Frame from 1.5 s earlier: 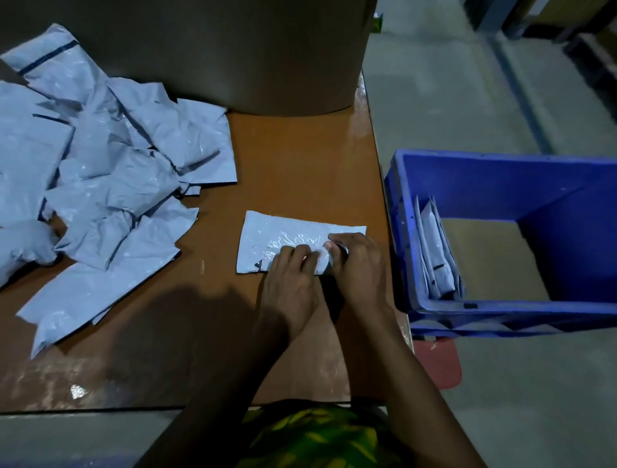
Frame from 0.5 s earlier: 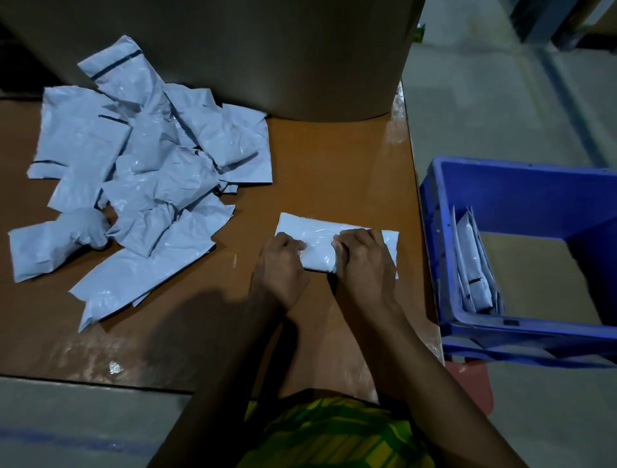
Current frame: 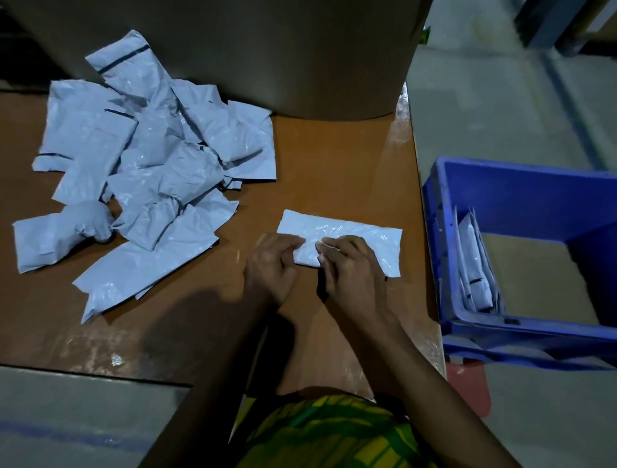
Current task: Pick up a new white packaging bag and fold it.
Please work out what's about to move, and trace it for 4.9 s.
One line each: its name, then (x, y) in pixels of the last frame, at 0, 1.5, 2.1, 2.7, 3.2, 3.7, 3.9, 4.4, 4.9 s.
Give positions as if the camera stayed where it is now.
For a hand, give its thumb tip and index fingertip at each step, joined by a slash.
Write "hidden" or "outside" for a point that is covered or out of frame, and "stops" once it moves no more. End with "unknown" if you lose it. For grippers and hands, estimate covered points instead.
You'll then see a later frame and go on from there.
left hand: (279, 253)/(297, 237) (310, 242)/(311, 219) (305, 241)/(307, 225) (337, 236)/(336, 209) (321, 227)/(321, 204) (310, 232)/(307, 208) (310, 233)/(306, 207) (310, 229)/(306, 205) (300, 236)/(292, 211)
right hand: (329, 257)/(323, 246) (350, 273)/(359, 239) (359, 249)/(362, 229) (355, 236)/(362, 214) (353, 232)/(364, 209) (332, 232)/(337, 210) (332, 232)/(338, 208) (331, 229)/(336, 207) (322, 232)/(335, 209)

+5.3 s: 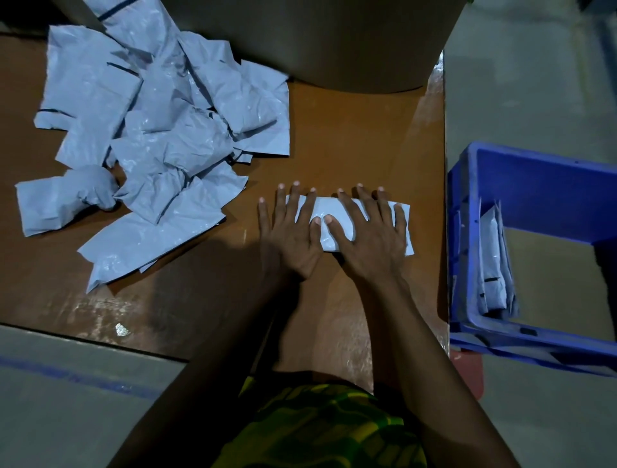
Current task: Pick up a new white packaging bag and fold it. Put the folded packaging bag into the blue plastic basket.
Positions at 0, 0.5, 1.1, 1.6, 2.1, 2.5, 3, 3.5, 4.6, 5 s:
white plastic packaging bag: (351, 226) (347, 224) (350, 222) (352, 241) (352, 245) (349, 243) (537, 153) (558, 221) (489, 284) (487, 282)
left hand: (312, 215)/(307, 189) (322, 221)/(322, 193) (295, 246)/(299, 209) (318, 218)/(309, 198) (341, 245)/(339, 214) (356, 251)/(334, 205) (491, 251)/(512, 211) outside (505, 231)/(525, 234) (499, 232)/(518, 239)
right hand: (335, 217)/(348, 192) (344, 217)/(348, 192) (389, 246)/(399, 215) (383, 222)/(395, 206) (365, 236)/(373, 212) (393, 216)/(404, 205) (525, 181)/(539, 195) outside (502, 251)/(528, 251) (472, 270)/(511, 249)

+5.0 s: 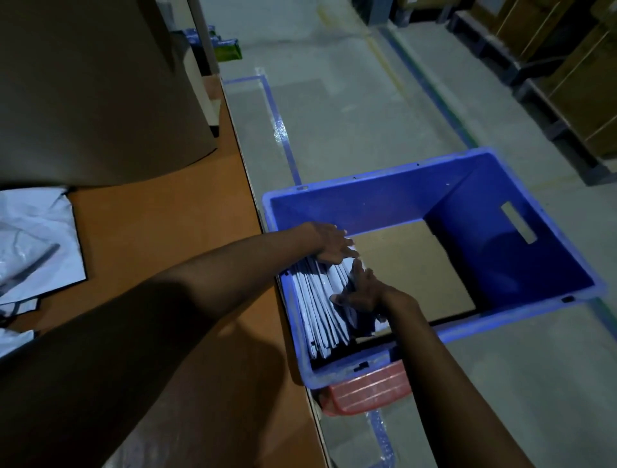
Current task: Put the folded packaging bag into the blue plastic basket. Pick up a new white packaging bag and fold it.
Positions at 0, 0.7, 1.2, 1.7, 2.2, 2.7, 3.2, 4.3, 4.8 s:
white plastic packaging bag: (364, 290) (364, 294) (357, 296) (362, 292) (357, 275) (362, 268) stops
white plastic packaging bag: (14, 253) (14, 253) (14, 253) (14, 253) (14, 253) (14, 253) outside (176, 298) (177, 297)
left hand: (337, 253)/(358, 249) (336, 255)/(357, 254) (344, 262)/(351, 259) (340, 252)/(354, 243) (283, 253)/(298, 219) (32, 327)/(34, 292) outside (134, 361)/(122, 328) (143, 314)/(137, 279)
right hand: (330, 300)/(359, 259) (338, 285)/(362, 269) (321, 295)/(351, 284) (324, 280)/(360, 260) (341, 266)/(353, 247) (130, 287)/(116, 268) (41, 266)/(18, 253) (223, 275)/(233, 260) (172, 304)/(179, 277)

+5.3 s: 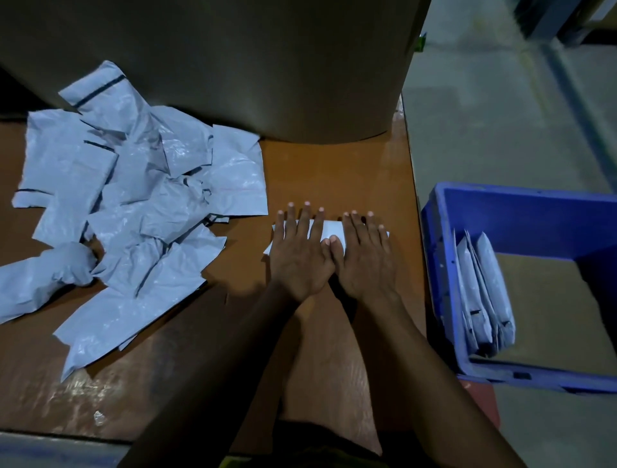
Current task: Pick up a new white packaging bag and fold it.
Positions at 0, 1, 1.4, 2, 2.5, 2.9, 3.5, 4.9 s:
left hand: (328, 240)/(318, 211) (323, 252)/(318, 223) (321, 262)/(316, 231) (320, 273)/(314, 242) (281, 247)/(281, 222) unknown
right hand: (336, 238)/(350, 216) (337, 251)/(348, 223) (338, 259)/(347, 230) (337, 270)/(344, 239) (301, 245)/(304, 218) (294, 246)/(295, 221) (307, 254)/(304, 242) (358, 268)/(357, 254)

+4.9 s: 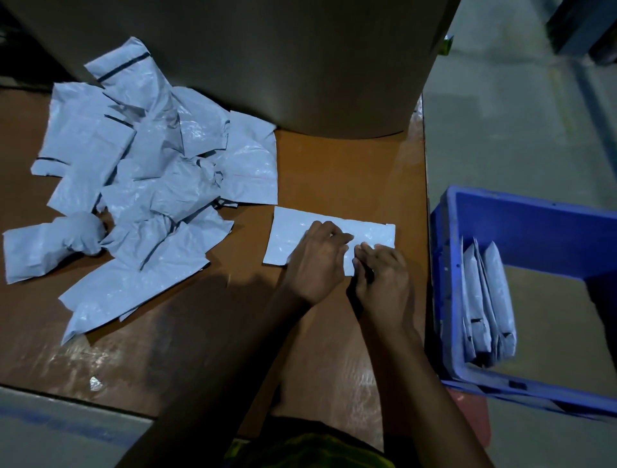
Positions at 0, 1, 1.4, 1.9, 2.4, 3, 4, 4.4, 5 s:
white plastic packaging bag: (330, 242) (331, 245) (332, 241) (332, 241) (333, 241) (335, 242) (334, 243) (337, 248) (335, 256)
left hand: (338, 247)/(345, 237) (326, 267)/(344, 242) (334, 281)/(349, 259) (312, 253)/(329, 240) (332, 245)/(333, 220) (318, 237)/(319, 211) (320, 238)/(319, 211) (294, 266)/(293, 230) (293, 240)/(286, 237)
right hand: (361, 265)/(361, 251) (373, 271)/(374, 262) (373, 269)/(374, 258) (367, 274)/(358, 265) (354, 241)/(350, 227) (342, 238)/(347, 212) (335, 241)/(343, 215) (384, 279)/(384, 244) (379, 247)/(387, 230)

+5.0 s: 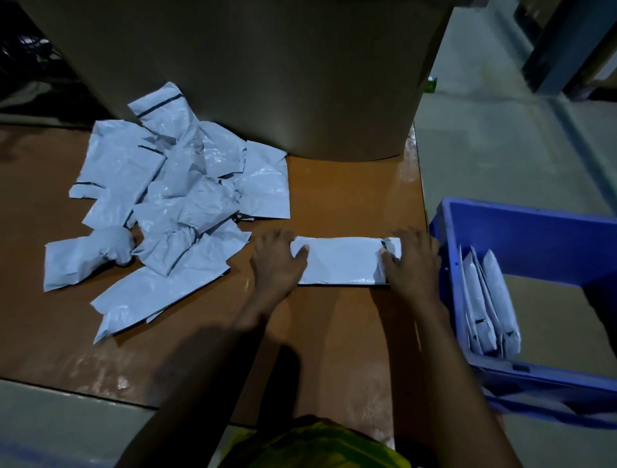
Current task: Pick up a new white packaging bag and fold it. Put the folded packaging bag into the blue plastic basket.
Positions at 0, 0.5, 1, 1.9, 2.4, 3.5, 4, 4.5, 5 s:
white plastic packaging bag: (344, 261) (346, 256) (347, 255) (350, 253) (496, 220) (533, 311) (524, 318) (528, 315) (531, 294)
left hand: (306, 246)/(299, 245) (333, 266)/(333, 241) (333, 266)/(333, 239) (316, 266)/(308, 238) (421, 193)/(430, 182) (497, 269)/(506, 274) (516, 286)/(502, 287) (518, 278)/(509, 280) (491, 256)/(514, 239)
right hand: (384, 250)/(391, 236) (354, 263)/(358, 240) (353, 262)/(359, 239) (401, 271)/(390, 251) (532, 261)/(537, 241) (519, 317)/(532, 318) (505, 306)/(519, 310) (506, 302)/(520, 303) (490, 295)/(516, 272)

